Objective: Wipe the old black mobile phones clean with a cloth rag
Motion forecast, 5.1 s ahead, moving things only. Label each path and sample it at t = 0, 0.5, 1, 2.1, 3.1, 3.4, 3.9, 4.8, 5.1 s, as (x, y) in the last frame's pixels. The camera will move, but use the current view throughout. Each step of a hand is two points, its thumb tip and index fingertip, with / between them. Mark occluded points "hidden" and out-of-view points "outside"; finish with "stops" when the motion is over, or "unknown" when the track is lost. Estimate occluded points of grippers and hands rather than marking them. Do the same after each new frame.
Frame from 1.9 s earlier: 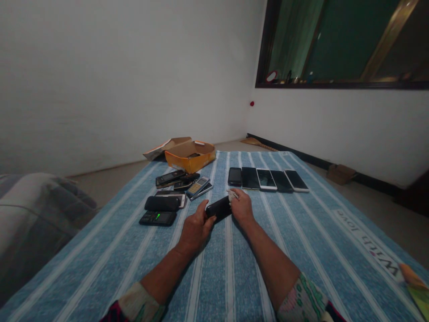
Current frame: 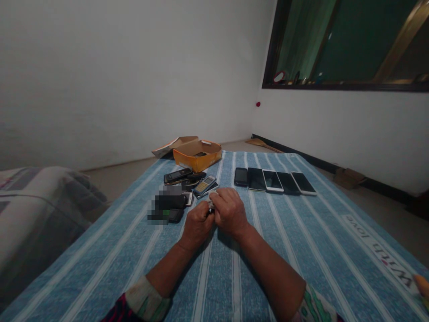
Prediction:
black mobile phone: (212, 207) (214, 205) (217, 201) (217, 207) (225, 209) (223, 210) (219, 212) (223, 209) (225, 209)
light gray cloth rag: (212, 205) (215, 201) (227, 195) (222, 202) (210, 214) (229, 203) (221, 207) (232, 201) (240, 196)
right hand: (217, 203)/(209, 202) (221, 201)/(213, 197) (230, 197)/(220, 191) (225, 199)/(222, 204) (213, 210)/(212, 214) (231, 201)/(229, 205) (224, 204)/(222, 208) (236, 199)/(231, 202) (244, 197)/(235, 197)

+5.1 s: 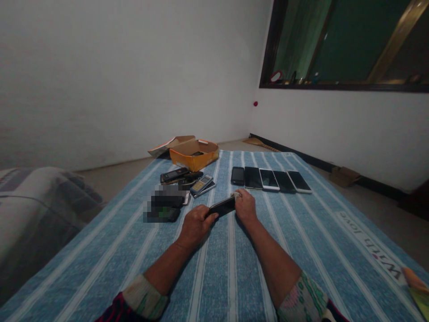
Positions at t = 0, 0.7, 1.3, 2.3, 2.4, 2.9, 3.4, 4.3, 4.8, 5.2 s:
black mobile phone: (222, 207) (219, 209) (222, 207) (215, 210) (216, 208) (218, 202) (218, 202) (211, 206) stops
light gray cloth rag: (237, 195) (224, 204) (235, 196) (216, 199) (220, 197) (229, 193) (226, 195) (220, 199) (221, 203) (222, 203)
left hand: (215, 214)/(209, 222) (215, 215)/(211, 222) (216, 214)/(210, 222) (215, 216)/(212, 223) (216, 216)/(212, 223) (217, 215)/(210, 223) (216, 212)/(212, 210) (206, 202)/(207, 197) (204, 201)/(206, 196) (204, 202)/(203, 197)
right hand: (241, 196)/(232, 196) (226, 201)/(223, 206) (239, 197)/(231, 196) (222, 198)/(215, 202) (225, 197)/(216, 198) (229, 197)/(222, 193) unknown

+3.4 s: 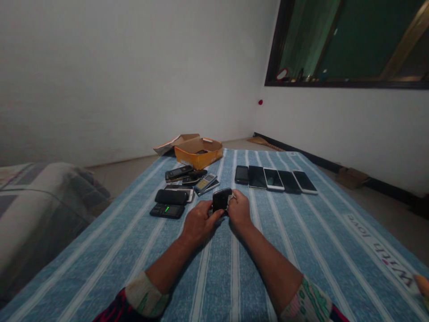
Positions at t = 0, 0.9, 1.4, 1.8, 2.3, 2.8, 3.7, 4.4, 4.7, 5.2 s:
black mobile phone: (221, 199) (215, 204) (215, 203) (216, 204) (211, 206) (208, 212) (210, 211) (221, 220) stops
light gray cloth rag: (230, 193) (224, 197) (225, 201) (226, 201) (219, 204) (212, 201) (214, 203) (223, 207) (223, 209) (219, 212)
left hand: (220, 210)/(216, 207) (210, 200)/(211, 195) (208, 199)/(209, 194) (208, 199)/(207, 195) (207, 201)/(206, 199) (205, 202)/(204, 204) (208, 202)/(206, 203) (213, 208)/(213, 214) (213, 210)/(212, 216) (217, 217)/(211, 217)

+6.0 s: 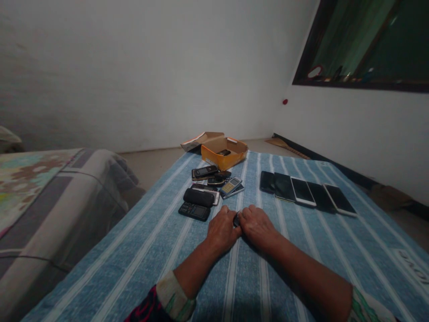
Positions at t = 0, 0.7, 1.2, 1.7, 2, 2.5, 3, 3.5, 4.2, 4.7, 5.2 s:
black mobile phone: (237, 221) (237, 220) (251, 232) (254, 240) (256, 243) (257, 248) (259, 249) (259, 250) (258, 250) (258, 251) (261, 250)
light gray cloth rag: (240, 216) (252, 212) (260, 209) (263, 217) (266, 218) (267, 221) (265, 225) (268, 219) (268, 221) (267, 221) (261, 223)
left hand: (241, 225)/(237, 223) (237, 225)/(237, 222) (245, 230)/(240, 224) (248, 237)/(245, 229) (248, 241)/(247, 231) (251, 244)/(251, 227) (253, 244)/(257, 227) (257, 244)/(261, 228) (256, 244)/(259, 234) (256, 244)/(259, 233) (269, 274)/(261, 223)
right hand: (243, 222)/(242, 222) (241, 219)/(239, 220) (265, 213)/(254, 205) (264, 214)/(257, 207) (269, 209)/(261, 207) (264, 214)/(260, 210) (269, 226)/(259, 223) (273, 224)/(264, 218) (271, 224)/(263, 219) (271, 223)/(263, 218) (263, 229)/(257, 228)

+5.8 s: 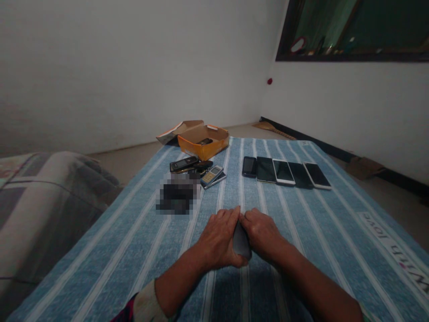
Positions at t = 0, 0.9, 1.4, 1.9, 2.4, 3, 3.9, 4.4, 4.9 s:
left hand: (243, 262)/(244, 209) (244, 262)/(240, 206) (243, 259)/(240, 207) (243, 261)/(238, 207) (244, 260)/(239, 207) (242, 260)/(239, 208) (243, 261)/(240, 208) (242, 261)/(240, 208) (246, 270)/(244, 207)
right hand: (242, 224)/(239, 223) (242, 223)/(238, 220) (249, 224)/(243, 223) (244, 225)/(237, 217) (245, 219)/(240, 217) (246, 228)/(241, 223) (251, 229)/(245, 226) (248, 227)/(240, 224) (253, 212)/(248, 209)

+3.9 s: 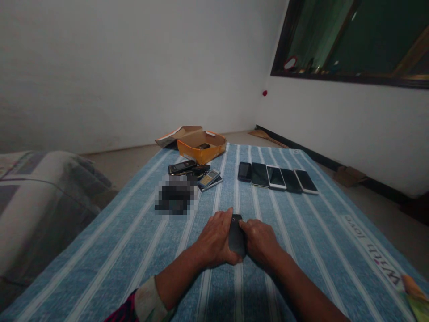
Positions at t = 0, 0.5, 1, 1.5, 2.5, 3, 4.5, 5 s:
black mobile phone: (236, 237) (235, 237) (237, 237) (237, 237) (241, 231) (242, 231) (240, 230) (239, 231)
light gray cloth rag: hidden hidden (253, 222) (254, 223) (249, 210) (250, 210) (255, 213) (253, 212)
left hand: (237, 260)/(236, 210) (237, 260)/(236, 210) (240, 268)/(240, 209) (236, 265)/(239, 208) (239, 245)/(243, 207) (240, 247)/(243, 208) (239, 251)/(243, 206) (241, 258)/(245, 207)
right hand: (246, 230)/(240, 228) (243, 228)/(235, 225) (248, 213)/(243, 211) (250, 213)/(246, 212) (239, 209)/(240, 207) (241, 209)/(238, 211) (255, 203)/(251, 201) (249, 212)/(245, 206)

